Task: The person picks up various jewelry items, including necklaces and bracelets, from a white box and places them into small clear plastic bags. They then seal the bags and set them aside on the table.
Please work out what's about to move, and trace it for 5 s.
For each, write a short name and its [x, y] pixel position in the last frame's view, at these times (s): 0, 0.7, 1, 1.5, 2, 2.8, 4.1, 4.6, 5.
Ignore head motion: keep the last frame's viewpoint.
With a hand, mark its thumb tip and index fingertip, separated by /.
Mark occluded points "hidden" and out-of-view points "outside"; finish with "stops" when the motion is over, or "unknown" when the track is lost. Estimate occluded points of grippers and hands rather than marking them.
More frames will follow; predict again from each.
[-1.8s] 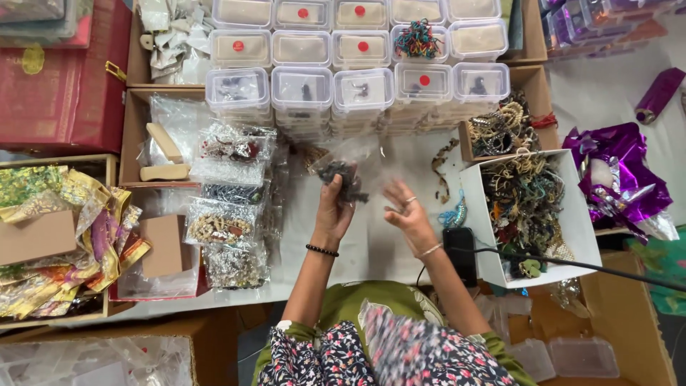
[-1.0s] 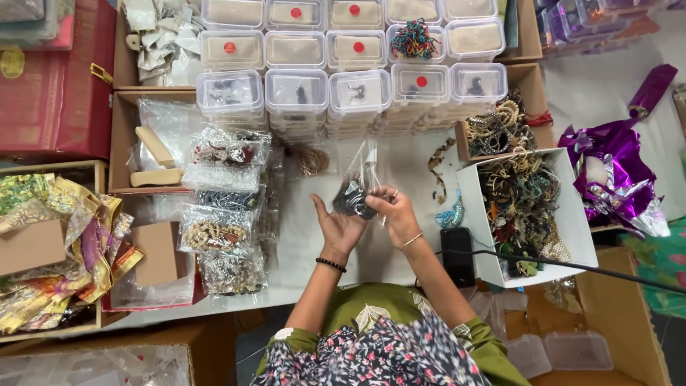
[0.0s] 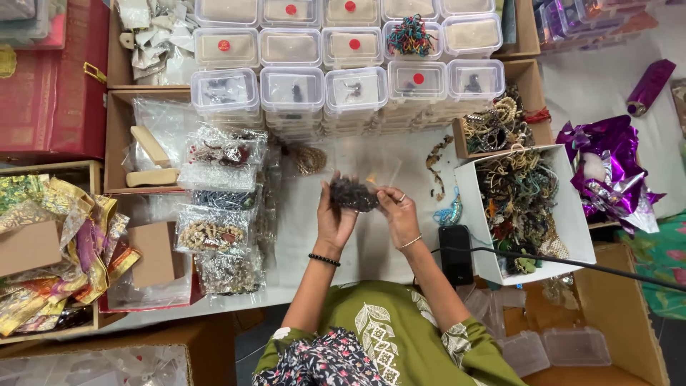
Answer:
clear bag of dark beads: [355, 193] [364, 218] [361, 230] [361, 230] [358, 228] [319, 155] [302, 152] stops
left hand: [321, 184]/[338, 172] [342, 210]/[346, 214] [340, 222]/[343, 219] [348, 229]/[344, 224] [341, 232]/[343, 214] [309, 179]/[303, 161] [141, 124]/[143, 120] [303, 201]/[315, 191] [330, 236]/[332, 197]
right hand: [383, 194]/[381, 190] [389, 205]/[387, 203] [385, 218]/[380, 215] [379, 224]/[376, 221] [380, 226]/[376, 216] [340, 169]/[335, 165] [343, 201]/[343, 177] [378, 192]/[380, 175] [520, 227]/[554, 212]

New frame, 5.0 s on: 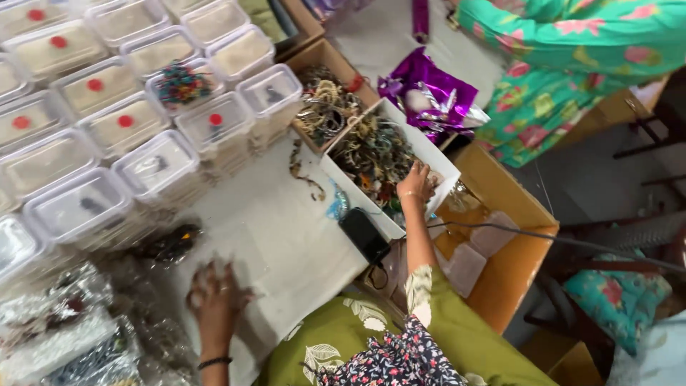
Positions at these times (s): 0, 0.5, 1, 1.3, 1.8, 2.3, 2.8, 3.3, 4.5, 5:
small clear plastic bag: [234, 263] [227, 268] [169, 253] [232, 258] [232, 259] [224, 259] [227, 266] stops
white pearl necklace: hidden hidden hidden hidden [422, 134] [406, 146] [389, 159] [277, 209] [276, 207] [292, 226]
left hand: [251, 299]/[228, 264] [216, 278]/[183, 278] [163, 299]/[161, 296] [247, 280]/[245, 267] [250, 282]/[246, 275] [247, 280]/[248, 279] [251, 283]/[252, 280] [245, 279]/[243, 281] [249, 274]/[248, 270] [250, 273]/[250, 271]
right hand: [401, 182]/[417, 156] [404, 175]/[408, 162] [415, 154]/[410, 152] [423, 175]/[422, 169] [430, 142]/[433, 126] [425, 172]/[421, 166] [401, 160]/[403, 148] [303, 228]/[302, 209] [284, 219]/[284, 208] [289, 224]/[283, 214]

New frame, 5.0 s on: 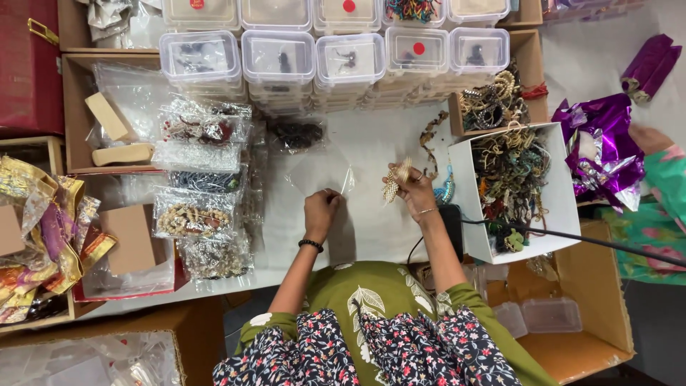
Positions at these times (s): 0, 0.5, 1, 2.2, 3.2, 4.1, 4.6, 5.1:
small clear plastic bag: [320, 175] [323, 171] [327, 179] [313, 171] [316, 179] [319, 188] [309, 203] [307, 209]
white pearl necklace: [396, 180] [370, 192] [363, 193] [351, 194] [332, 182] [327, 186] [315, 198] [314, 204]
left hand: [338, 196]/[337, 194] [346, 194]/[347, 189] [353, 188]/[353, 187] [334, 180]/[335, 177] [318, 193]/[323, 198] [330, 205]/[334, 212] [334, 213]/[336, 218] [325, 227]/[327, 234]
right hand: [395, 176]/[394, 165] [374, 191]/[370, 189] [364, 189]/[363, 188] [346, 195]/[346, 186] [330, 190]/[341, 185] [335, 191]/[336, 182] [340, 193]/[331, 189] [357, 195]/[326, 185]

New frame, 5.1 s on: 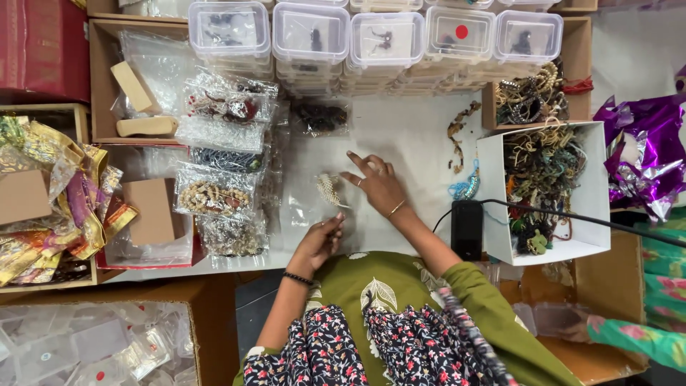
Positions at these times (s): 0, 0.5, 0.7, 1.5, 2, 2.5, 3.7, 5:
small clear plastic bag: [322, 196] [356, 187] [366, 164] [395, 161] [368, 161] [374, 183] [361, 180] [368, 186]
white pearl necklace: [329, 191] [361, 185] [368, 168] [377, 169] [361, 165] [377, 195] [363, 191] [368, 186]
left hand: [338, 216]/[340, 222] [324, 208]/[328, 208] [351, 201]/[328, 163] [361, 165]/[360, 156] [327, 164]/[341, 150] [318, 162]/[367, 151] [349, 176]/[353, 172] [347, 184]/[354, 186]
right hand: [374, 186]/[343, 173] [380, 190]/[370, 187] [380, 190]/[369, 182] [384, 190]/[388, 154] [381, 169]/[379, 161] [395, 170]/[392, 168] [388, 178]/[381, 175] [401, 176]/[392, 177]

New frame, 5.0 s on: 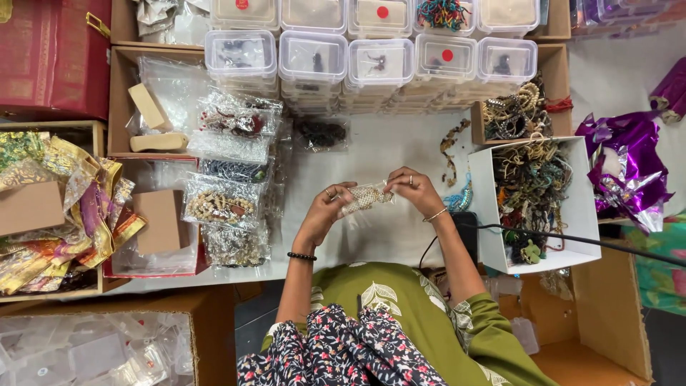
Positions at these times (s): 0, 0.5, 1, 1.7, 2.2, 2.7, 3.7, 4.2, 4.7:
small clear plastic bag: [366, 197] [356, 184] [325, 130] [319, 125] stops
white pearl necklace: [366, 197] [356, 184] [325, 129] [319, 123] stops
small clear plastic bag: hidden hidden hidden hidden [182, 78] [159, 115] [306, 162] [387, 188] [372, 184]
tangle of beige bead strands: hidden hidden hidden hidden hidden hidden hidden [516, 213] [510, 176]
left hand: [346, 196]/[352, 198] [347, 198]/[343, 169] [318, 167]/[314, 137] [149, 96]/[164, 85] [195, 111]/[182, 92] [151, 113]/[158, 104] unknown
right hand: [397, 188]/[388, 190] [380, 188]/[376, 172] [356, 143]/[341, 131] [354, 167]/[355, 145] [354, 165]/[355, 142] [349, 170]/[348, 147] [522, 197]/[543, 191] [526, 236]/[528, 224] [498, 200]/[509, 182]

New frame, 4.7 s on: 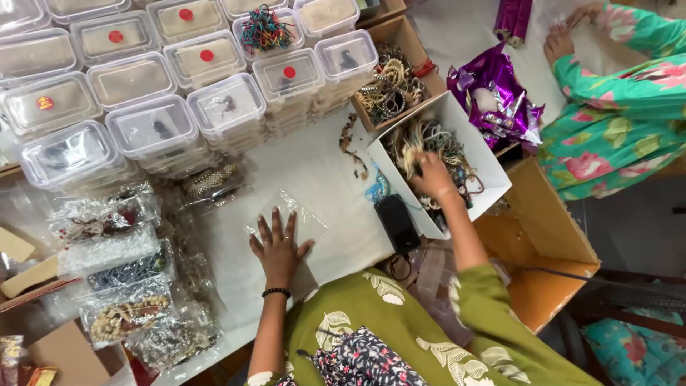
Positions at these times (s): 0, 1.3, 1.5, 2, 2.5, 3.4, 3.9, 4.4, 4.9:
tangle of beige bead strands: [412, 157] [438, 164] [438, 175] stops
silver and black bead necklace: hidden hidden hidden hidden [403, 86] [308, 188] [331, 186] [289, 230] [286, 228]
left hand: [313, 242]/[292, 214] [309, 243]/[289, 214] [309, 244]/[289, 215] [316, 243]/[295, 211] [317, 238]/[295, 206] [281, 214]/[278, 206] [292, 203]/[332, 222] [273, 190]/[277, 195] [278, 214]/[296, 199]
right hand: [415, 179]/[418, 159] [484, 138]/[492, 124] [499, 121]/[508, 90] [384, 105]/[406, 98] [388, 84]/[404, 88] [336, 177]/[324, 163] [333, 185]/[319, 172] [289, 264]/[278, 256] [269, 253]/[263, 243]

